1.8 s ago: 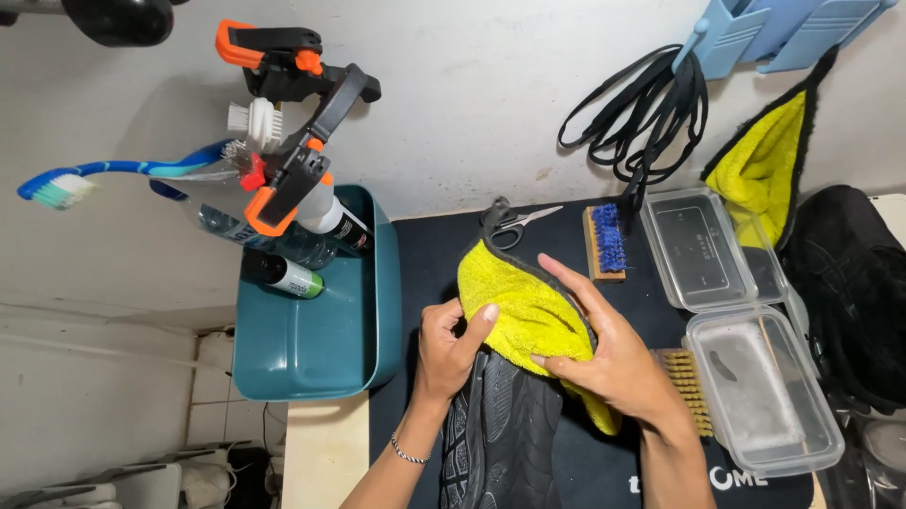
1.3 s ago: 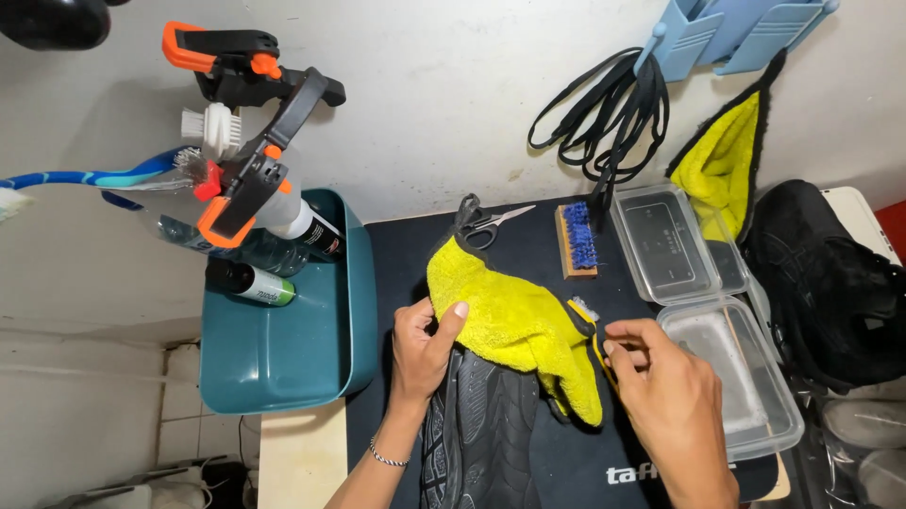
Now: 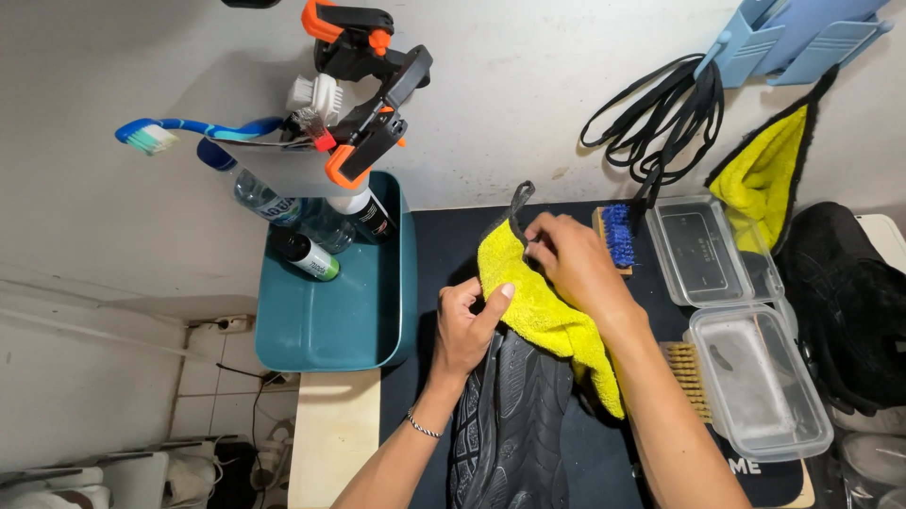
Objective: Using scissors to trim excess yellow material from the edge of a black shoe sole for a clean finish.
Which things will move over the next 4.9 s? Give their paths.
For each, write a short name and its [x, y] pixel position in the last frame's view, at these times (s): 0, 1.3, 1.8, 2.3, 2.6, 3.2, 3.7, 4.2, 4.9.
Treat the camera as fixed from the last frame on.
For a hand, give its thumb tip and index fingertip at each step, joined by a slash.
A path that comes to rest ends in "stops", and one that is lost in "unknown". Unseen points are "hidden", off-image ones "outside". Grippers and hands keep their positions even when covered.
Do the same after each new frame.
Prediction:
yellow microfiber cloth with dark edging: [538, 308] [532, 292] stops
small black-handled scissors: hidden [581, 286] [583, 289] [566, 320] [575, 300] [561, 314] [578, 310] [573, 279] [599, 298]
black sneaker: [512, 421] [511, 397] [511, 399] [503, 404] [503, 400] [505, 405] [515, 405] [516, 392] [516, 392]
left hand: [516, 286]/[500, 323] [519, 287]/[514, 305] [517, 287]/[494, 319] [524, 286]/[521, 295] [515, 284]/[490, 312] [523, 284]/[516, 300] [524, 278]/[524, 282] [524, 283]/[516, 282] [514, 284]/[498, 313]
right hand: [530, 248]/[529, 242] [567, 296]/[560, 287] [571, 299]/[563, 298] [567, 329]/[550, 318] [572, 314]/[562, 299] [556, 327]/[543, 313] [560, 310]/[561, 298] [574, 271]/[570, 258] [598, 297]/[598, 282]

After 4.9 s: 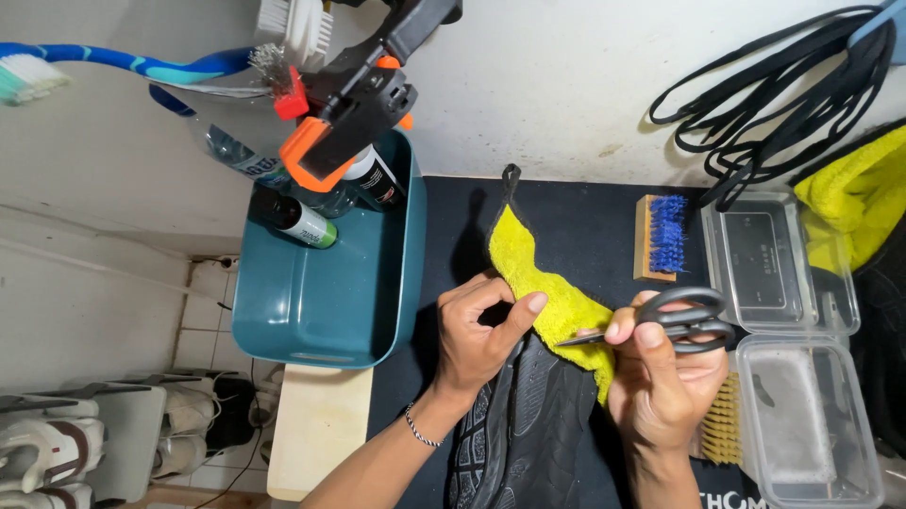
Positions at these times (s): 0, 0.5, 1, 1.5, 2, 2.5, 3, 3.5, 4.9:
yellow microfiber cloth with dark edging: [558, 303] [549, 300] [547, 301] [552, 282] [554, 291] [552, 295] [551, 294] [546, 302] [532, 305]
small black-handled scissors: [646, 328] [623, 335] [630, 334] [606, 349] [603, 344] [625, 299] [617, 330] [629, 337] [596, 313]
black sneaker: [527, 427] [518, 430] [516, 429] [515, 430] [515, 436] [522, 428] [521, 427] [517, 433] [512, 450]
left hand: [540, 297]/[515, 324] [524, 300]/[501, 328] [523, 301]/[500, 329] [538, 292]/[514, 316] [541, 288]/[511, 314] [544, 295]/[524, 318] [533, 293]/[512, 318] [518, 305]/[497, 334] [511, 305]/[493, 334]
right hand: [644, 325]/[645, 304] [610, 337]/[608, 314] [615, 335]/[615, 309] [579, 334]/[576, 340] [575, 341]/[588, 323] [624, 287]/[622, 260] [600, 331]/[608, 304] [616, 332]/[621, 304] [579, 313]/[584, 285]

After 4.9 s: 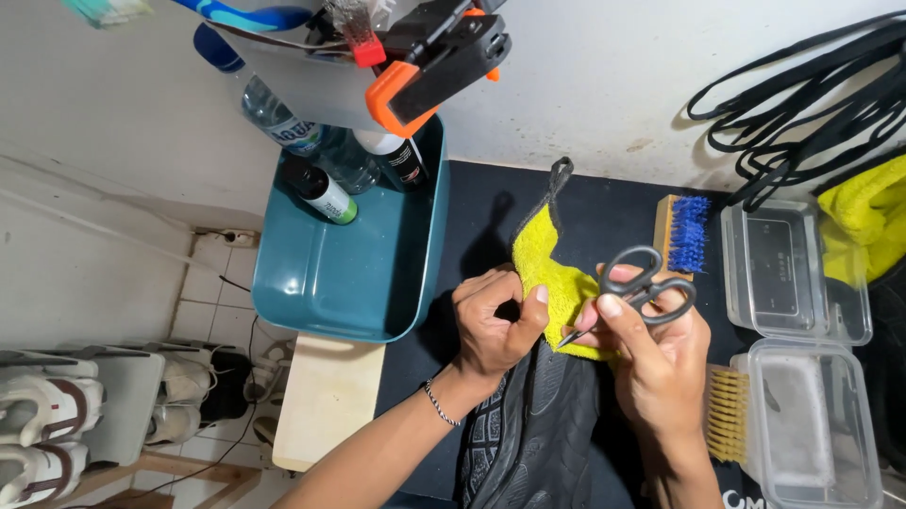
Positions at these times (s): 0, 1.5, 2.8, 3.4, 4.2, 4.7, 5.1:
yellow microfiber cloth with dark edging: [561, 290] [570, 299] [589, 308] [581, 298] [584, 269] [606, 285] [609, 316]
small black-handled scissors: [623, 303] [639, 334] [634, 376] [633, 318] [691, 302] [694, 308] [684, 343]
black sneaker: [532, 430] [526, 429] [530, 438] [531, 440] [567, 397] [571, 400] [570, 412]
left hand: [540, 288]/[518, 316] [543, 305]/[513, 329] [556, 301]/[524, 315] [561, 295]/[529, 313] [579, 264]/[563, 264] [606, 311]/[603, 272] [595, 332]/[599, 281]
right hand: [607, 301]/[612, 275] [624, 331]/[630, 307] [608, 366]/[629, 353] [621, 310]/[624, 281] [697, 297]/[706, 271] [706, 296]/[708, 271] [703, 337]/[697, 307]

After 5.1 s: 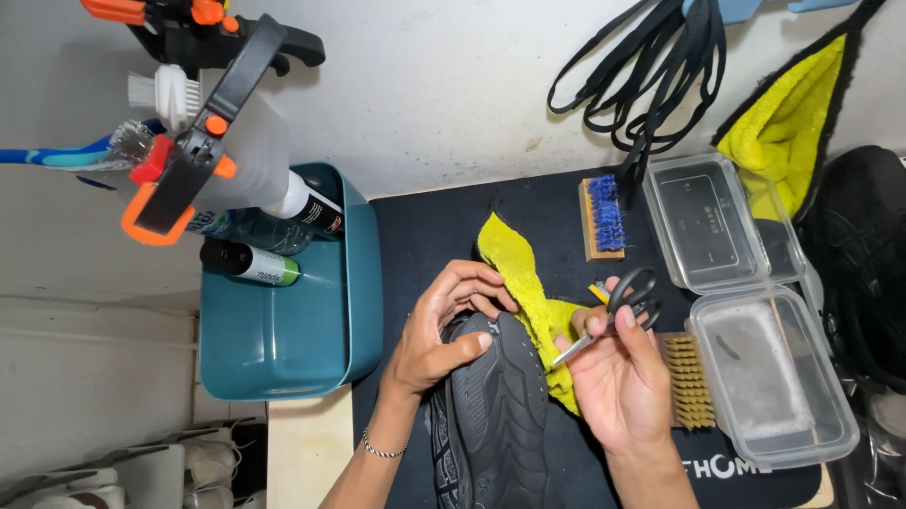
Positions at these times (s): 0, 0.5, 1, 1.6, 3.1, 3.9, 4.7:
yellow microfiber cloth with dark edging: [538, 304] [538, 304] [555, 317] [544, 314] [532, 308] stops
small black-handled scissors: [609, 321] [594, 338] [596, 342] [609, 335] [584, 326] [602, 312] [594, 311]
black sneaker: [490, 418] [505, 423] [508, 425] [498, 419] [491, 412] [492, 407] [483, 417]
left hand: [492, 337]/[502, 284] [503, 299]/[546, 263] [562, 308]/[545, 315] [513, 315]/[535, 303] [516, 303]/[524, 295] stops
right hand: [623, 311]/[613, 283] [601, 330]/[585, 302] [601, 336]/[585, 309] [599, 332]/[602, 308] [562, 328]/[560, 308] [586, 310]/[587, 300] [581, 311]/[590, 289]

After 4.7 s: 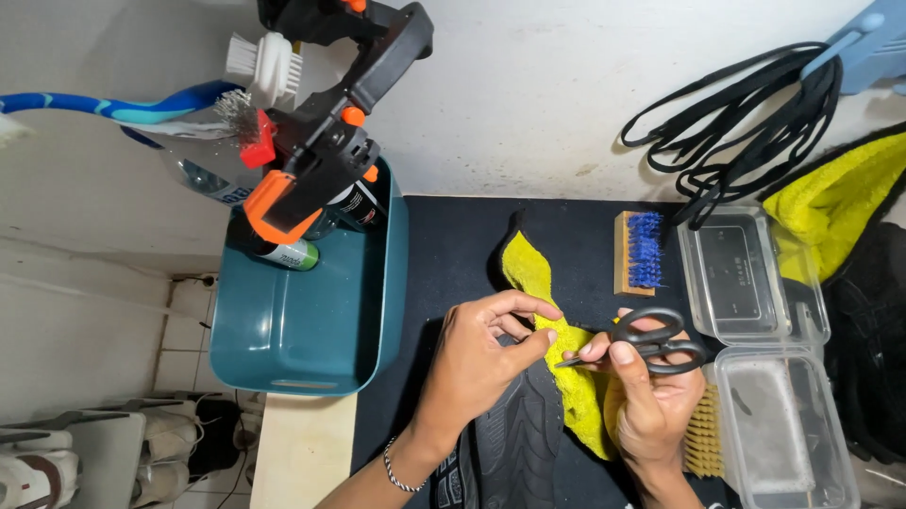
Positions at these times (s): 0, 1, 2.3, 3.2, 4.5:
small black-handled scissors: [631, 349] [603, 360] [634, 329] [627, 354] [631, 374]
right hand: [618, 347]/[629, 325] [578, 358]/[573, 328] [629, 322]/[634, 295] [608, 353]/[613, 331] [607, 374]/[618, 361]

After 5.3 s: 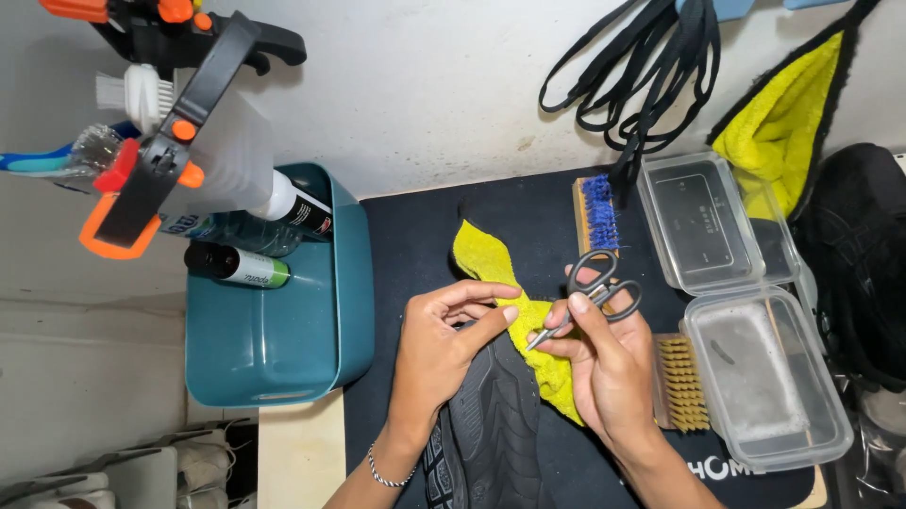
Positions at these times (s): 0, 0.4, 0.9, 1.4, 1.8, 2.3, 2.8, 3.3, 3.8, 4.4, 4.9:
small black-handled scissors: [583, 304] [597, 322] [589, 331] [592, 344] [594, 338] [585, 376] [593, 336] [588, 375] [590, 327] [591, 391] [597, 351]
black sneaker: [486, 427] [488, 425] [487, 428] [486, 437] [487, 435] [486, 436] [483, 439] [481, 435] [482, 443] stops
left hand: [513, 309]/[519, 295] [514, 309]/[521, 287] [520, 317]/[522, 299] [516, 316]/[521, 302] [517, 318]/[523, 307] [514, 315]/[520, 306] [514, 315]/[517, 308] [512, 313]/[518, 306] [513, 316]/[520, 309] [518, 322]/[524, 317] [515, 324]/[522, 319]
right hand: [577, 300]/[574, 273] [576, 323]/[580, 304] [568, 329]/[573, 309] [568, 341]/[574, 327] [575, 338]/[581, 312] [557, 365]/[557, 364] [577, 333]/[587, 307] [560, 367]/[576, 350] [574, 326]/[578, 294] [557, 379]/[565, 380] [575, 346]/[575, 344]

